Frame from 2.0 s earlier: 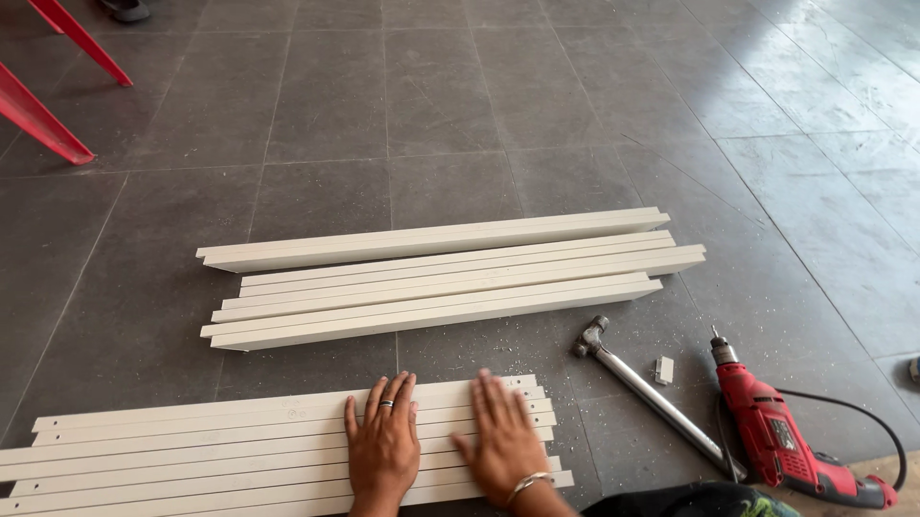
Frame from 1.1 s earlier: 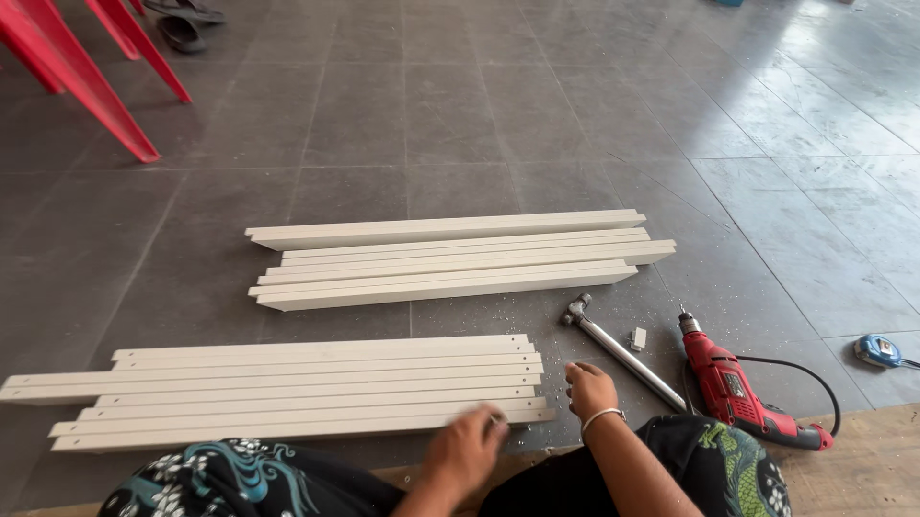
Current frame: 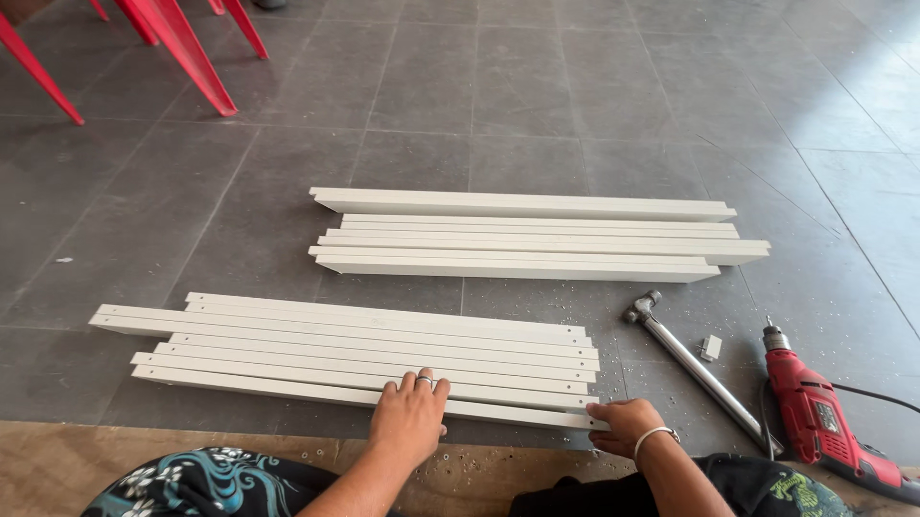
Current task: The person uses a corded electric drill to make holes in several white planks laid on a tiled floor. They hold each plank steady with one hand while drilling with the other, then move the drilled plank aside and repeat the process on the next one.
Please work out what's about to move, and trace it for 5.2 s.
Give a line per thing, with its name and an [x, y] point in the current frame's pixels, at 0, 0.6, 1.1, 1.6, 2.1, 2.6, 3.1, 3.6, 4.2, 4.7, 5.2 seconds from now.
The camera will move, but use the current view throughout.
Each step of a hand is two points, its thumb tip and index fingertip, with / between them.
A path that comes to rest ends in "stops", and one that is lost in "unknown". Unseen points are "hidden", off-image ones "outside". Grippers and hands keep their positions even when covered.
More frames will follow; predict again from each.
red corded electric drill: [812, 409] [812, 409] [812, 409] [812, 409] [812, 409] [814, 420] outside [708, 426] [680, 428] [655, 428] [659, 427]
pair of white planks: [359, 392] [357, 407] [355, 412] [344, 400] [336, 403] [353, 406] stops
left hand: [442, 430]/[433, 379] [464, 435]/[446, 404] [439, 441]/[447, 412] [435, 434]/[431, 401] [463, 432]/[460, 403] [504, 453]/[503, 410] [515, 456]/[510, 413] [535, 455]/[530, 411] [550, 453]/[545, 415] [549, 443]/[549, 420] [557, 447]/[564, 430]
right hand: [588, 405]/[592, 409] [588, 426]/[601, 416] [577, 409]/[593, 457] [593, 421]/[587, 415] [629, 409]/[627, 395] [843, 506]/[829, 415] [891, 457]/[896, 383] [770, 501]/[713, 420] [739, 501]/[695, 423] [727, 502]/[663, 422] [754, 490]/[671, 423]

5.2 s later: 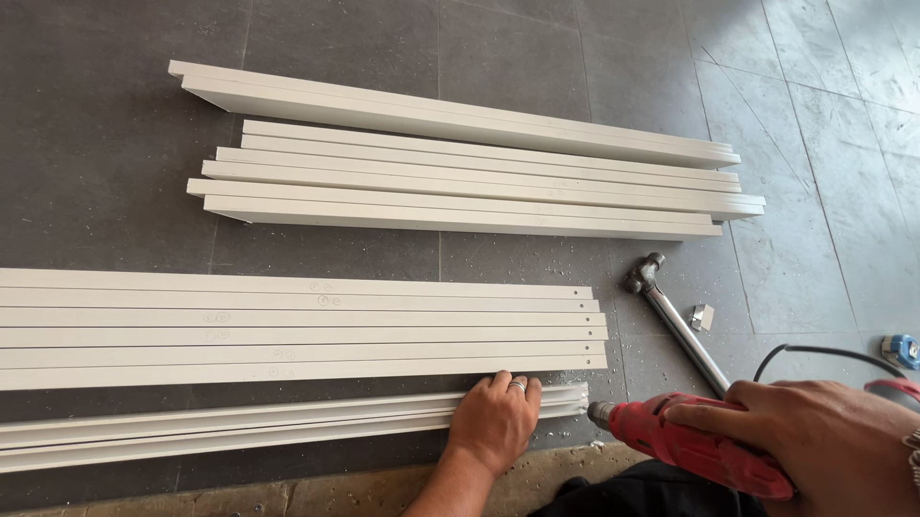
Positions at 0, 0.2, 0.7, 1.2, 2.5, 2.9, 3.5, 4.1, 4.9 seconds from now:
red corded electric drill: [704, 447] [705, 447] [698, 445] [697, 447] [700, 402] [715, 414] [700, 405] stops
pair of white planks: [280, 425] [275, 427] [275, 423] [272, 420] [271, 421] [263, 418] [266, 412] [272, 411] [274, 410]
left hand: [521, 401]/[527, 382] [519, 406]/[528, 385] [517, 408]/[527, 384] [516, 403]/[525, 381] [492, 421]/[492, 376] [502, 418]/[494, 374] [517, 409]/[508, 376] [522, 408]/[512, 376] [525, 406]/[515, 374]
right hand: [775, 495]/[673, 405] [772, 490]/[675, 410] [772, 491]/[670, 416] [766, 496]/[661, 420] [731, 427]/[670, 372] [749, 463]/[687, 376] [731, 452]/[678, 367] [736, 452]/[688, 367] [728, 447]/[682, 367]

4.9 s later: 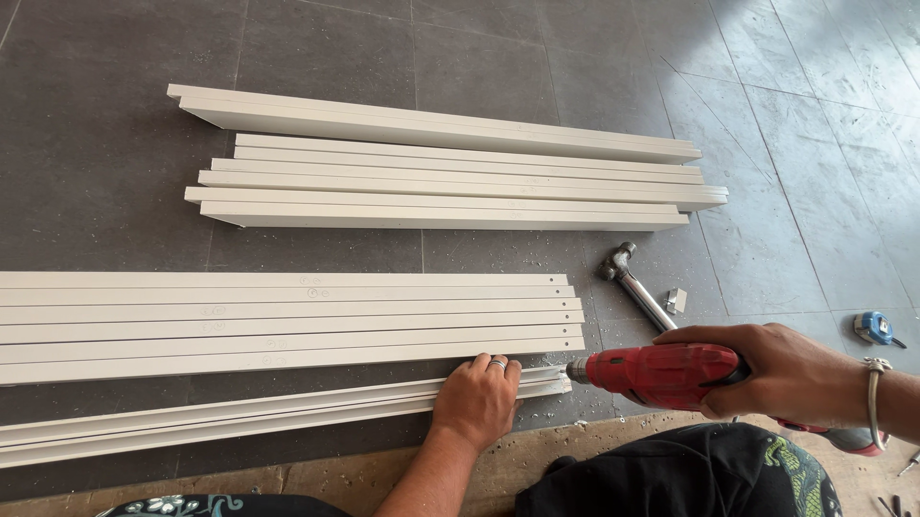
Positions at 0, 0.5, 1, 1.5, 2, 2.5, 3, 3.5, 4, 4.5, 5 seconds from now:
red corded electric drill: [670, 375] [667, 374] [666, 389] [663, 386] [659, 387] [700, 361] [685, 426] [651, 385] [665, 376] [668, 383] [667, 390]
pair of white planks: [270, 414] [273, 413] [273, 423] [273, 428] [273, 423] [270, 423] [273, 409] [264, 366] [60, 240] [211, 391] [248, 402]
left hand: [515, 401]/[504, 370] [516, 401]/[503, 375] [507, 394]/[512, 373] [510, 404]/[516, 376] [508, 399]/[515, 375] [505, 397]/[507, 375] [473, 414]/[474, 368] [264, 373]/[266, 347] [79, 213]/[73, 227] [242, 363]/[208, 415] [272, 382]/[167, 433]
right hand: [702, 418]/[658, 349] [685, 419]/[646, 350] [725, 429]/[633, 366] [734, 419]/[635, 363] [728, 420]/[627, 371] [765, 389]/[672, 334] [716, 466]/[695, 405] [660, 439]/[658, 380] [659, 433]/[671, 371] [667, 446]/[674, 374] [669, 455]/[677, 381]

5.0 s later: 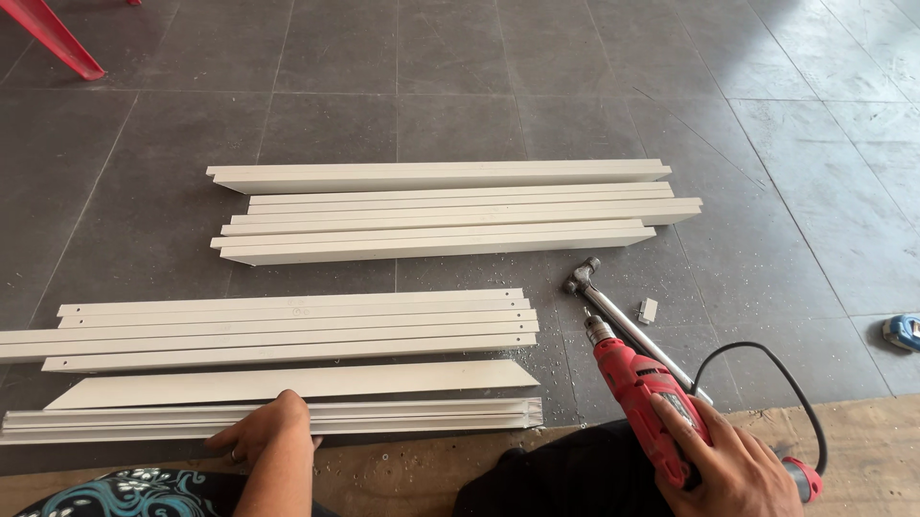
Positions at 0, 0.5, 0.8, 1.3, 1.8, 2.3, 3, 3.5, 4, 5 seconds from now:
red corded electric drill: [651, 405] [663, 418] [652, 423] [645, 422] [645, 417] [651, 416] [624, 412] [628, 413] [621, 421] [652, 385]
pair of white planks: [270, 419] [273, 417] [280, 410] [284, 418] [289, 419] [293, 420] [295, 432] [298, 434] [296, 431] [289, 429]
left hand: [289, 401]/[206, 443] [458, 432]/[453, 387] [462, 418]/[458, 376] [475, 423]/[471, 384] [481, 425]/[475, 385] [483, 424]/[477, 386] [498, 431]/[489, 402] [500, 431]/[490, 408] [499, 432]/[492, 400] [482, 433]/[477, 393]
right hand: [660, 474]/[658, 395] [685, 477]/[670, 387] [691, 481]/[659, 395] [683, 471]/[649, 394] [684, 461]/[655, 392] [694, 457]/[659, 392] [668, 449]/[602, 386] [676, 444]/[608, 385] [672, 457]/[605, 402] [694, 414]/[635, 363]

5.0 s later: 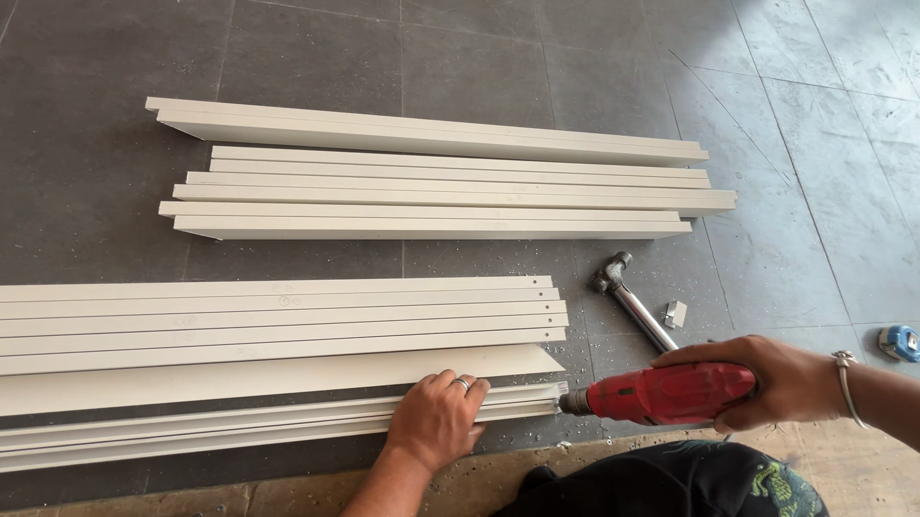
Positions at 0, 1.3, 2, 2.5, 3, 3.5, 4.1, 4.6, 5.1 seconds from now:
red corded electric drill: [676, 393] [668, 405] [650, 427] [664, 417] [665, 421] [645, 411] [623, 410] [660, 377] [644, 388]
left hand: [479, 426]/[475, 383] [489, 417]/[467, 383] [491, 421]/[470, 390] [502, 429]/[484, 400] [501, 430]/[485, 402] [499, 425]/[483, 393] [490, 422]/[468, 386] [483, 424]/[460, 391] [459, 427]/[444, 387]
right hand: [724, 430]/[655, 366] [698, 454]/[650, 368] [680, 484]/[646, 394] [720, 462]/[639, 386] [728, 464]/[644, 390] [720, 457]/[632, 397] [702, 435]/[606, 400] [712, 418]/[628, 354] [677, 389]/[640, 385]

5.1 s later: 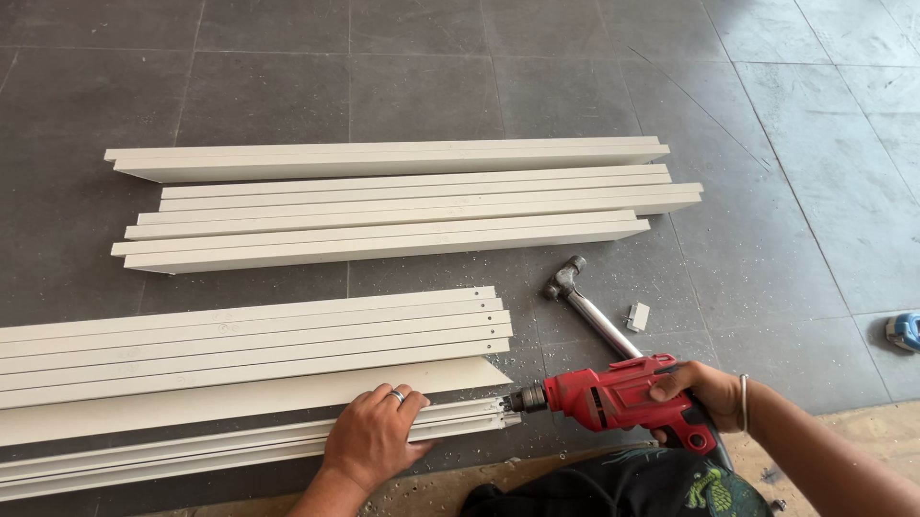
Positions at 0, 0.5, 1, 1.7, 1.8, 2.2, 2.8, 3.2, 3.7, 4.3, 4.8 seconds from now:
red corded electric drill: [625, 395] [694, 380] [611, 321] [604, 312] [606, 311] [618, 310] [609, 306] [606, 311] stops
pair of white planks: [230, 449] [210, 444] outside outside hidden hidden hidden hidden hidden hidden hidden
white mitered plank: [237, 401] [237, 401] [237, 401] [237, 401] [237, 401] [236, 387] [244, 388] [232, 376] [232, 392] [230, 417] [223, 427]
white mitered plank: [236, 373] [236, 373] [236, 373] [236, 373] [236, 373] [236, 373] [236, 373] [236, 373] [226, 380] [227, 390] [223, 408]
left hand: [433, 444]/[416, 403] [341, 446]/[356, 403] [24, 468]/[25, 410] outside outside [366, 399]/[345, 360] [349, 391]/[349, 356] [335, 366]/[344, 330] [348, 379]/[336, 334] [354, 411]/[345, 347] [352, 411]/[346, 352]
right hand: [656, 395]/[625, 393] [706, 413]/[679, 354] [604, 373]/[633, 303] [599, 358]/[626, 296] [600, 356]/[627, 296] [607, 353]/[641, 299] [597, 349]/[631, 295] [595, 352]/[627, 298] stops

